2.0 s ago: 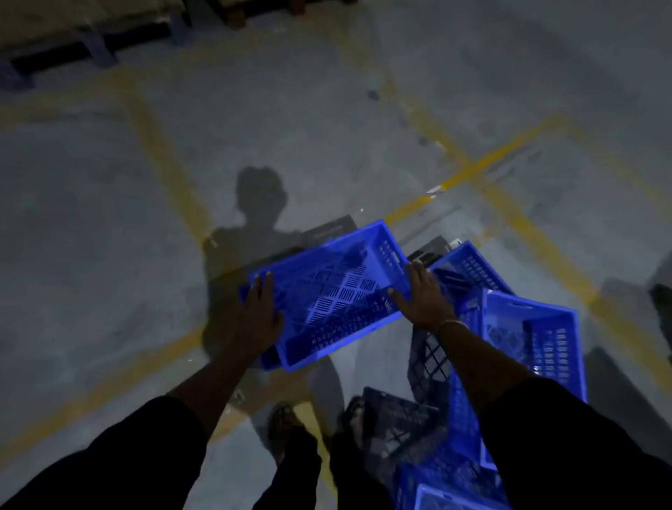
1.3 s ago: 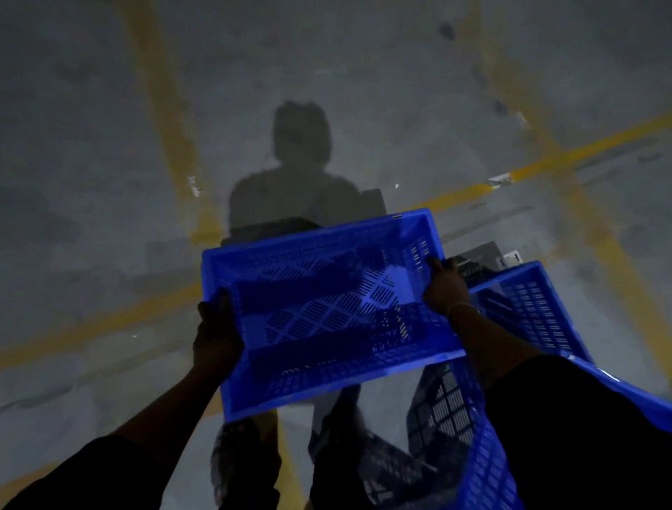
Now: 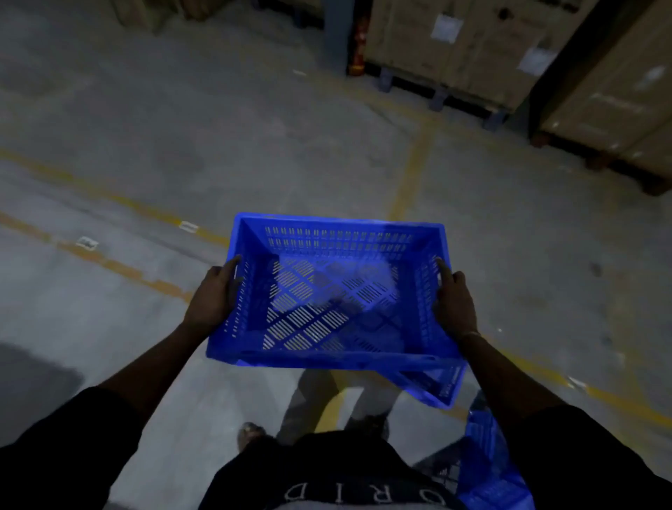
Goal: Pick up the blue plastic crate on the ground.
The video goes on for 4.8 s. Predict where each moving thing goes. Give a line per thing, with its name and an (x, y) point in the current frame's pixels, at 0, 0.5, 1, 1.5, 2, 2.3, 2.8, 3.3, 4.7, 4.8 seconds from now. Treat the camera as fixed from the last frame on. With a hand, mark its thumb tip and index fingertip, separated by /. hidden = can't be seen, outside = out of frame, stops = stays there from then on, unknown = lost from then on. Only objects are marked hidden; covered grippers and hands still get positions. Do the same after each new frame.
blue slotted plastic crate: (336, 294) (150, 297) outside outside outside outside outside outside outside outside
left hand: (241, 281)/(237, 259) outside outside outside outside outside outside outside outside outside
right hand: (440, 294)/(441, 260) (269, 261)/(259, 227) (105, 203)/(77, 179) outside outside outside outside outside outside outside

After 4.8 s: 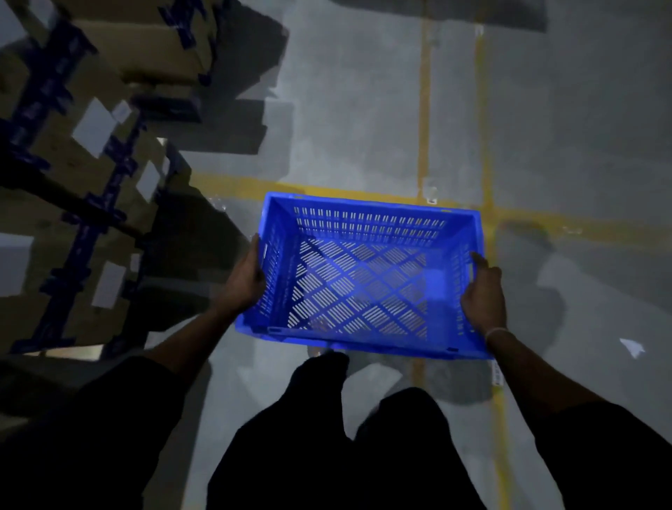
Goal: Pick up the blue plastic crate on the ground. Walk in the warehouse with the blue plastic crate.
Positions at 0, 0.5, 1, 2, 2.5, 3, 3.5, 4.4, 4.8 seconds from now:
blue slotted plastic crate: (365, 277) (368, 239) (367, 231) (366, 234) (366, 234) (366, 234) hidden hidden hidden
left hand: (271, 278)/(257, 236) (311, 244)/(304, 220) (326, 231)/(318, 209) (300, 227)/(270, 208) (300, 388)/(245, 388) outside outside unknown
right hand: (474, 288)/(474, 256) (426, 249)/(429, 229) (414, 241)/(419, 224) (370, 190)/(380, 163) (361, 281)/(350, 243) outside/(273, 485) outside unknown

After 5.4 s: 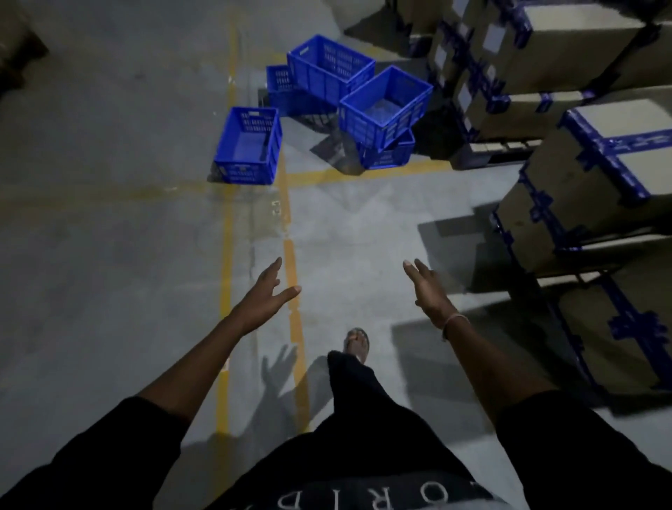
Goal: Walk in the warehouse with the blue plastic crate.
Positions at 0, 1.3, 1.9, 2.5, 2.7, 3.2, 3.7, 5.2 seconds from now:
blue slotted plastic crate: (384, 107) (384, 107) (384, 107) (384, 110) (383, 126) (381, 139) (379, 137) (347, 165)
left hand: (300, 285)/(280, 256) (326, 23)/(322, 21) (372, 6)/(379, 2) (394, 45)/(408, 44) (397, 66)/(412, 63) (401, 82)/(415, 82) (396, 71)/(411, 72) (395, 68)/(407, 73)
right hand: (406, 261)/(413, 260) (371, 32)/(382, 49) (396, 16)/(401, 27) (382, 69)/(388, 85) (374, 93)/(381, 106) (365, 114)/(374, 122) (364, 111)/(378, 117) (280, 112)/(286, 120)

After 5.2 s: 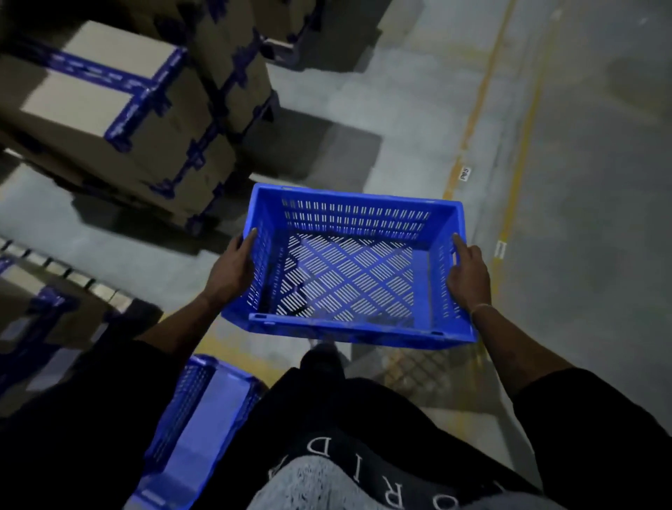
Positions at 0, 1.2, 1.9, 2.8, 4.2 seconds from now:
blue slotted plastic crate: (352, 267) (425, 84) (455, 6) outside outside
left hand: (250, 266)/(255, 234) (371, 24)/(374, 11) outside outside outside
right hand: (456, 267)/(459, 237) (508, 60)/(513, 41) outside outside outside

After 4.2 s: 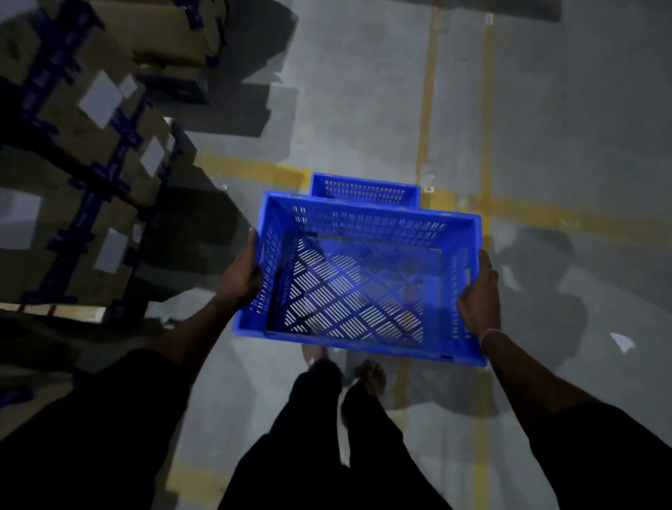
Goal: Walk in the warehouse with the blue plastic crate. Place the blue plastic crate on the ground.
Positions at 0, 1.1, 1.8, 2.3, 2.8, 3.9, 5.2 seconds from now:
blue slotted plastic crate: (363, 279) (366, 196) (367, 197) (367, 195) (364, 200) (364, 200) hidden
left hand: (274, 267)/(260, 225) (316, 178)/(311, 161) (313, 189)/(304, 170) (316, 198)/(310, 173) (328, 175)/(306, 164) (274, 297)/(213, 304) outside
right hand: (470, 295)/(482, 254) (425, 201)/(431, 178) (422, 207)/(430, 184) (423, 211)/(430, 184) (396, 182)/(418, 165) (322, 181)/(307, 144) outside

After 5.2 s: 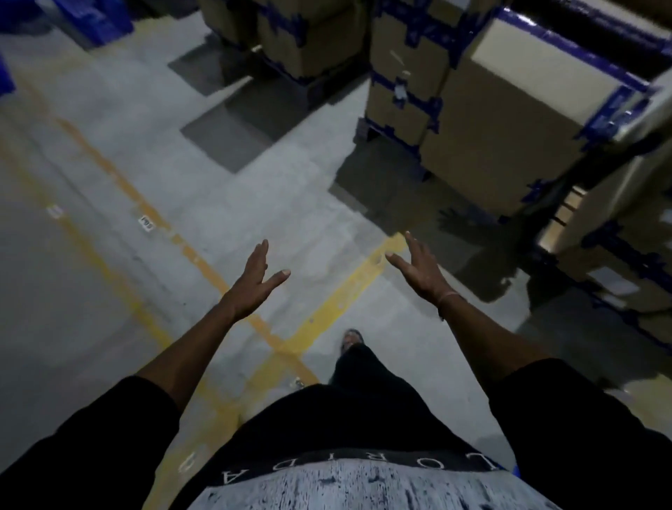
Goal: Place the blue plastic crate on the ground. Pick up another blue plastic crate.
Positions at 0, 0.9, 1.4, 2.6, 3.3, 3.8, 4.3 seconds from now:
left hand: (289, 270)/(267, 239) (94, 123)/(65, 121) outside outside outside outside outside
right hand: (387, 253)/(406, 236) (170, 80)/(185, 73) (63, 18)/(90, 21) outside outside outside outside

